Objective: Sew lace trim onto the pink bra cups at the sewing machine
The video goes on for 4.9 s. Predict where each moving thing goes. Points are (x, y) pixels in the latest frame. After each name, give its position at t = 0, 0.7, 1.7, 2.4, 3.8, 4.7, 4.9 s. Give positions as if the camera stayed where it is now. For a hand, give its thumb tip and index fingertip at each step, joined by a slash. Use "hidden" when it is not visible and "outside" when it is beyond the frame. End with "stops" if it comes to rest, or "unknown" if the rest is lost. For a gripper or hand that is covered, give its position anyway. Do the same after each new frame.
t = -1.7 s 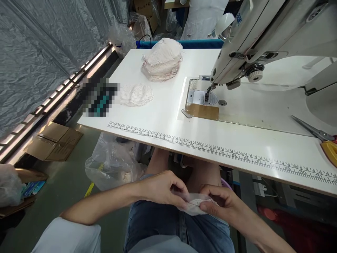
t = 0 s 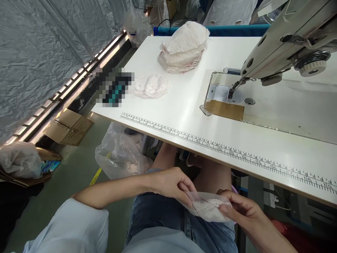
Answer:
pale pink lace bra cup: (210, 207) (210, 212) (211, 213) (212, 212) (209, 212) (208, 211) (210, 209)
left hand: (199, 213)/(200, 202) (203, 215)/(201, 211) (209, 217)/(205, 212) (210, 217)/(205, 213) (208, 215)/(203, 213) (213, 219)/(209, 212) (213, 217)/(208, 212)
right hand: (217, 202)/(218, 210) (216, 209)/(213, 213) (217, 217)/(211, 215) (213, 214)/(216, 222) (212, 214)/(212, 221) (211, 209)/(211, 213) (211, 209)/(212, 213)

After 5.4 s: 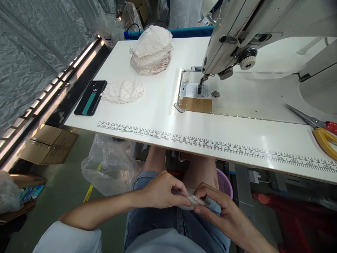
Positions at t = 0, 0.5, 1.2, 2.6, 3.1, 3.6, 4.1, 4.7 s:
pale pink lace bra cup: (194, 201) (190, 201) (189, 206) (193, 206) (191, 208) (191, 207) (191, 203) (188, 205)
left hand: (193, 204)/(189, 203) (195, 204)/(186, 202) (191, 213)/(185, 208) (188, 216)/(191, 211) (187, 213)/(189, 209) (187, 208)/(189, 208) (189, 207)/(187, 204) (185, 202)/(185, 201)

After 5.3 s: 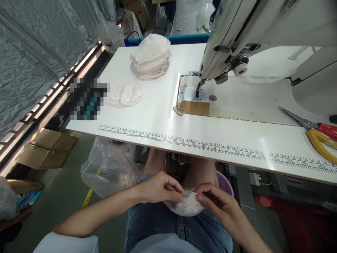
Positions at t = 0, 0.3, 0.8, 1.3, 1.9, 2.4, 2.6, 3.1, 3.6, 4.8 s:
pale pink lace bra cup: (187, 204) (188, 198) (234, 161) (215, 181) (235, 213) (243, 202) (248, 205) (243, 198) (236, 139) (208, 93)
left hand: (188, 201)/(187, 200) (199, 194)/(185, 193) (140, 63)/(135, 73) (244, 171)/(219, 169) (251, 192)/(233, 192) (254, 187)/(238, 189) (253, 192)/(241, 196) (249, 187)/(238, 190) (221, 126)/(211, 133) (194, 92)/(197, 95)
right hand: (198, 195)/(195, 198) (207, 186)/(202, 189) (257, 130)/(245, 141) (254, 178)/(248, 156) (273, 229)/(262, 244) (290, 232)/(276, 225) (262, 205)/(249, 202) (272, 226)/(267, 222) unknown

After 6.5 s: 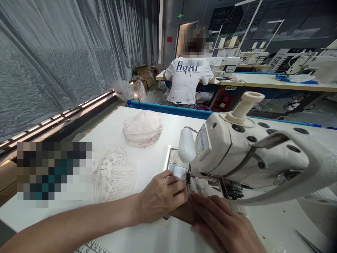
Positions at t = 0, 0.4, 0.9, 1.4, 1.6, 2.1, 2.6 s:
pale pink lace bra cup: (200, 188) (199, 186) (198, 187) (198, 185) (198, 183) outside outside
left hand: (182, 193)/(187, 194) (185, 192)/(190, 189) (184, 190)/(190, 188) (181, 186)/(188, 182) (175, 183)/(185, 182) (185, 233)/(172, 203) outside
right hand: (197, 220)/(190, 202) (198, 217)/(191, 197) (198, 218)/(192, 196) (197, 210)/(192, 193) (196, 205)/(192, 186) (198, 234)/(191, 215) outside

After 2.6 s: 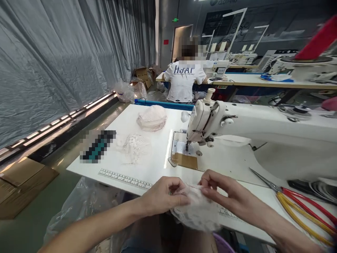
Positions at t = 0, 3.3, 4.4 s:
pale pink lace bra cup: (196, 209) outside outside
left hand: (193, 202)/(185, 198) outside/(187, 250) outside
right hand: (200, 189)/(202, 192) outside outside

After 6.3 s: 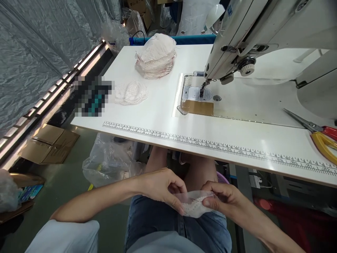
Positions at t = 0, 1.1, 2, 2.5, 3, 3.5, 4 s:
pale pink lace bra cup: (195, 204) (198, 201) (192, 201) (192, 199) (188, 197) (153, 144) (152, 44)
left hand: (192, 218)/(189, 207) (199, 209)/(191, 202) (193, 203)/(186, 197) (193, 200)/(185, 196) (188, 199)/(183, 193) (142, 174)/(150, 161) (138, 35)/(134, 28)
right hand: (200, 198)/(201, 205) (196, 197)/(198, 205) (196, 205)/(197, 205) (194, 199)/(195, 203) (190, 193)/(192, 201) (155, 118)/(164, 129) (166, 15)/(169, 14)

